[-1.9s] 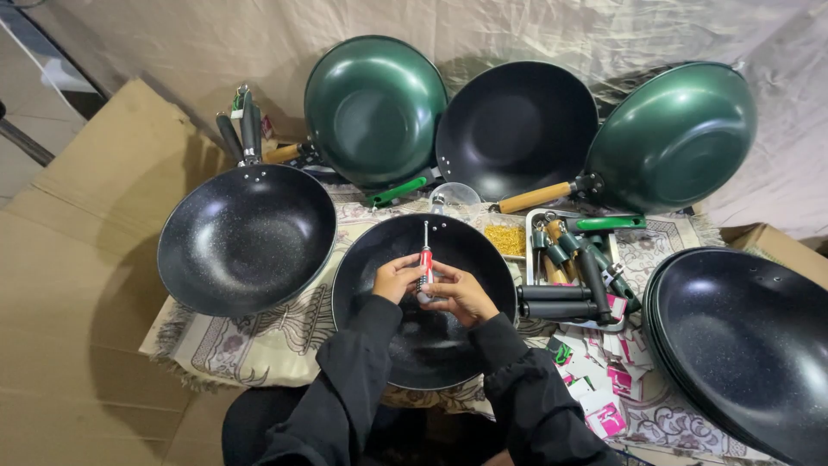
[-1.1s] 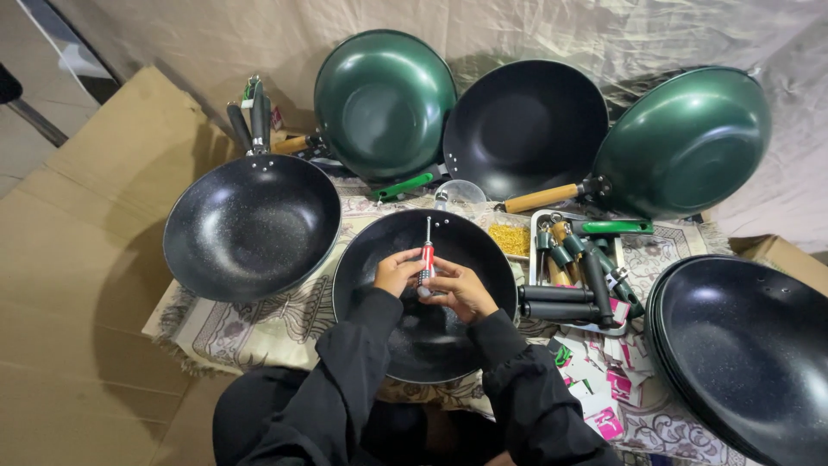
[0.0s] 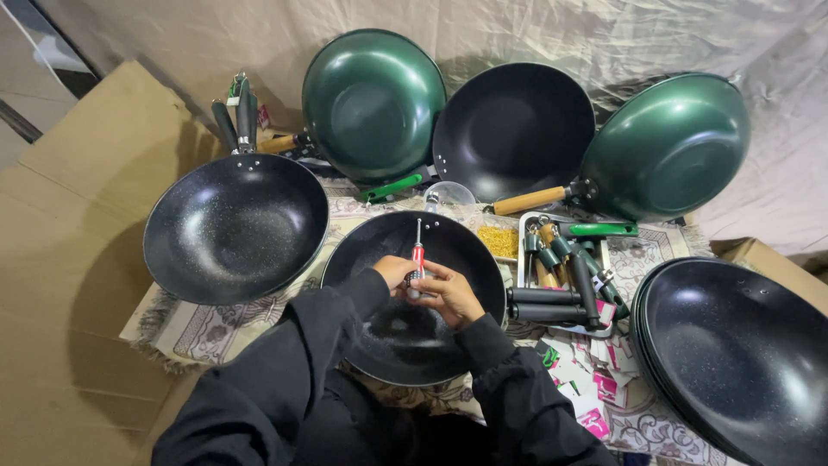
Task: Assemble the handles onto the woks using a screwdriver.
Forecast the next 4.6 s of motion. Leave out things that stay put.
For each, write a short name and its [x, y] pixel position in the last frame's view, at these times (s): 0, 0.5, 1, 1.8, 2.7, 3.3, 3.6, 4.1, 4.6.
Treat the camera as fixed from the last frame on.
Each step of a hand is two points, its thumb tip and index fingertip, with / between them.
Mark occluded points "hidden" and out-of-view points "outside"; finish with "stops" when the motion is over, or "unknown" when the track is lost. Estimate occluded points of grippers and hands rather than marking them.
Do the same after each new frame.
right hand: [409, 284]/[417, 261] [410, 286]/[418, 265] [409, 281]/[415, 268] [414, 281]/[416, 272] [416, 283]/[418, 275] [417, 282]/[420, 272] [421, 284]/[423, 274] stops

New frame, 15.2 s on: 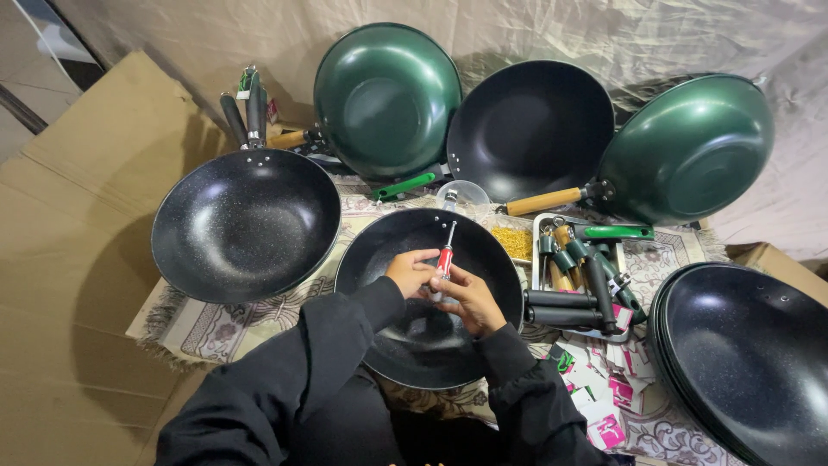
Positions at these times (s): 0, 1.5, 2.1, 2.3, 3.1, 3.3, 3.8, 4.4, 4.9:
red and white screwdriver: [445, 260] [445, 260] [447, 259] [448, 259] [445, 260] [444, 260] [445, 256] [447, 253] [489, 231]
left hand: [441, 275]/[439, 251] [444, 275]/[439, 248] [442, 276]/[439, 248] [442, 280]/[440, 246] [445, 272]/[444, 259] [443, 275]/[437, 248] [444, 274]/[438, 243] [448, 279]/[439, 243] [488, 268]/[481, 227]
right hand: [425, 281]/[433, 263] [432, 283]/[439, 258] [440, 279]/[442, 260] [436, 276]/[441, 258] [442, 272]/[444, 261] [441, 273]/[443, 260] [444, 265]/[449, 257] [445, 260]/[450, 255] [481, 239]/[487, 231]

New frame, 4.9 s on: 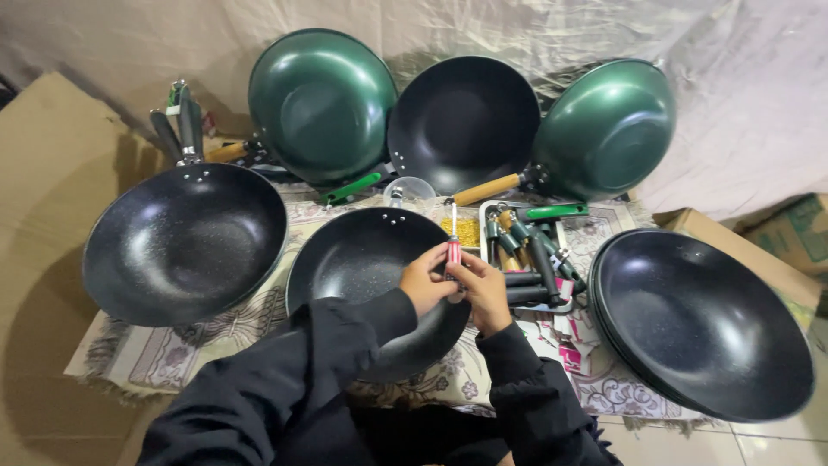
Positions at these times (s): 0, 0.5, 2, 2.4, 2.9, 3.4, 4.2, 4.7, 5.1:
red and white screwdriver: [453, 251] [513, 247] [574, 253] stops
black speckled wok without a grip: [378, 293] [378, 293] [396, 296] [388, 285] [389, 285] [388, 286] [390, 279] stops
black tubular wok handle: [520, 278] [520, 278] [520, 278] [520, 278] [520, 278] [520, 278] [520, 278] [552, 254] [571, 234]
left hand: [456, 286]/[448, 245] [503, 277]/[508, 235] [480, 302]/[476, 271] [471, 322]/[465, 314] [476, 267]/[481, 255] [491, 289]/[489, 262] [504, 287]/[500, 270] [508, 284]/[511, 250] [518, 269]/[520, 248]
right hand: [446, 260]/[452, 249] [501, 257]/[513, 242] [479, 239]/[479, 226] [462, 261]/[465, 251] [496, 266]/[495, 258] [501, 270]/[490, 253] [516, 310]/[515, 295] [516, 311]/[518, 291] [517, 304]/[522, 285]

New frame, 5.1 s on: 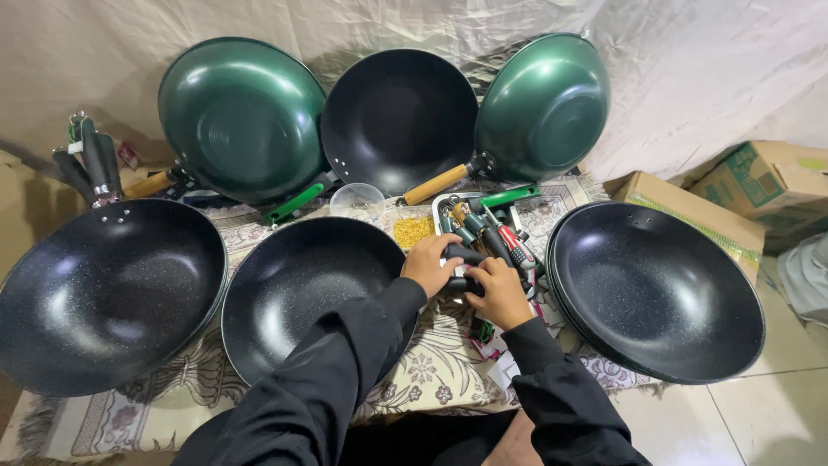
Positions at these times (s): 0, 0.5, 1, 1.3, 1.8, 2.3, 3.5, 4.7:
black tubular wok handle: [466, 255] [453, 227] [406, 251] [403, 253] [390, 250] hidden [495, 253] [473, 253]
black tubular wok handle: [464, 285] [465, 255] [471, 259] [475, 262] [483, 267] [483, 267] hidden hidden
left hand: [462, 262]/[460, 240] [443, 220]/[436, 198] [401, 231]/[401, 225] [398, 231]/[401, 240] [403, 224]/[370, 196] [448, 271]/[431, 214] [444, 283]/[438, 265] [441, 282]/[437, 266]
right hand: [468, 295]/[469, 276] [467, 270]/[479, 253] [448, 257]/[458, 228] [434, 261]/[446, 234] [426, 274]/[431, 259] [417, 284]/[422, 263] [491, 242]/[506, 235] [473, 245]/[518, 240]

